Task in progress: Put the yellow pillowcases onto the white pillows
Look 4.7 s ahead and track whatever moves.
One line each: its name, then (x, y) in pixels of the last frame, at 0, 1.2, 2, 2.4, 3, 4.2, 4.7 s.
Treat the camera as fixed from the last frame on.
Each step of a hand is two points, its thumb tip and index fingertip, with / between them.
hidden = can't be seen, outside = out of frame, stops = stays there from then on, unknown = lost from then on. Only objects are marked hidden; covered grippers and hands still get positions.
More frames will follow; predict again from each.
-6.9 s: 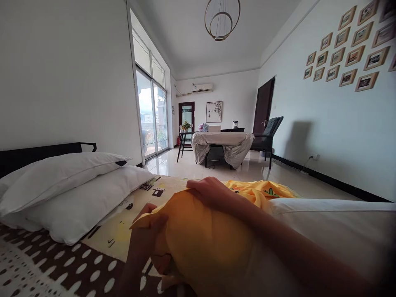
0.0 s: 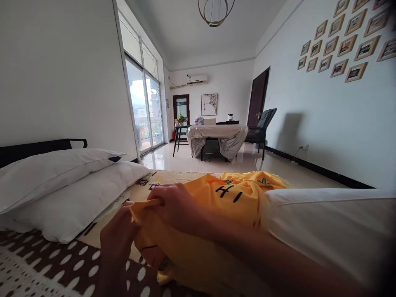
yellow carrot-print pillowcase: (201, 219) (200, 227) (211, 234) (208, 229) (201, 237) (194, 238) (201, 241)
white pillow with a navy corner: (316, 231) (357, 265) outside outside (374, 269) (361, 258) (384, 272)
left hand: (144, 213)/(142, 211) (144, 182)/(142, 187) (153, 181)/(149, 188) (158, 176)/(152, 182) (175, 247)/(167, 219) (177, 265)/(172, 253) (165, 249)/(162, 243)
right hand: (154, 207)/(150, 210) (219, 186)/(231, 191) (233, 185)/(233, 191) (244, 175)/(241, 175) (183, 184)/(190, 191) (236, 188)/(227, 182) (251, 188)/(269, 192)

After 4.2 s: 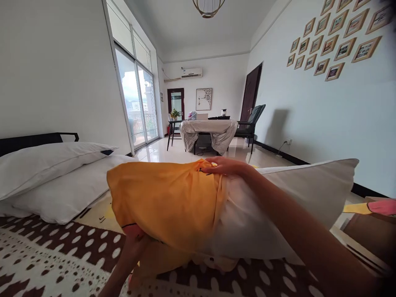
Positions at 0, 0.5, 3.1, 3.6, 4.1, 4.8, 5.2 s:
yellow carrot-print pillowcase: (168, 208) (172, 208) (127, 236) (117, 225) (139, 239) (143, 245) (155, 233)
white pillow with a navy corner: (272, 210) (278, 215) (236, 237) (277, 249) (236, 245) (249, 244) (260, 224)
left hand: (154, 226)/(152, 220) (145, 214)/(144, 212) unknown
right hand: (203, 170)/(200, 167) (212, 170)/(228, 174) (232, 184)/(225, 180) (259, 165)/(251, 161) (214, 190)/(214, 190) (246, 287)/(227, 269) (226, 229)/(218, 233)

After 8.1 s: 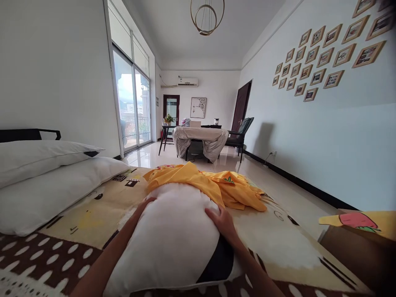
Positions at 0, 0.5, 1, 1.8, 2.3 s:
yellow carrot-print pillowcase: (183, 177) (186, 186) (190, 188) (187, 188) (185, 192)
white pillow with a navy corner: (176, 235) (182, 226) (186, 223) (181, 236) (181, 236)
right hand: (206, 210)/(209, 209) (212, 197)/(211, 195) (218, 196)/(217, 191) (207, 207)/(207, 198) unknown

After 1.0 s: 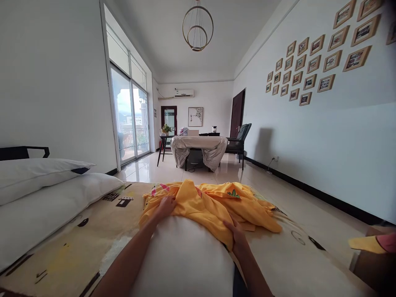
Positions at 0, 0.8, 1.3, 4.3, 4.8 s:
yellow carrot-print pillowcase: (189, 209) (184, 212) (182, 216) (174, 245) (175, 244)
white pillow with a navy corner: (186, 256) (179, 281) stops
left hand: (178, 202)/(176, 201) (174, 225)/(186, 218) (156, 228)/(159, 224) (132, 239)/(124, 245) (154, 228)/(157, 226)
right hand: (223, 220)/(221, 212) (210, 237)/(210, 222) unknown

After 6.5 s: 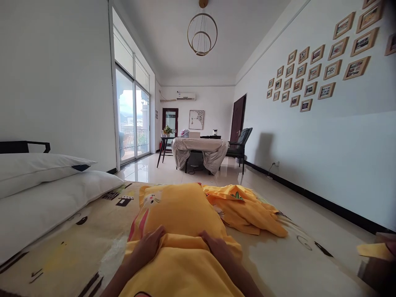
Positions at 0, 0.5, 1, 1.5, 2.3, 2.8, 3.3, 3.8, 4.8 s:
yellow carrot-print pillowcase: (178, 231) (176, 293) hidden hidden hidden (179, 224) (187, 229) stops
white pillow with a navy corner: hidden hidden outside outside outside outside outside (184, 285) (200, 281)
left hand: (160, 235)/(162, 240) (153, 249)/(153, 259) outside outside outside (135, 188)/(134, 191) unknown
right hand: (200, 249)/(199, 246) (210, 258)/(200, 251) outside outside outside (231, 194)/(230, 198) unknown

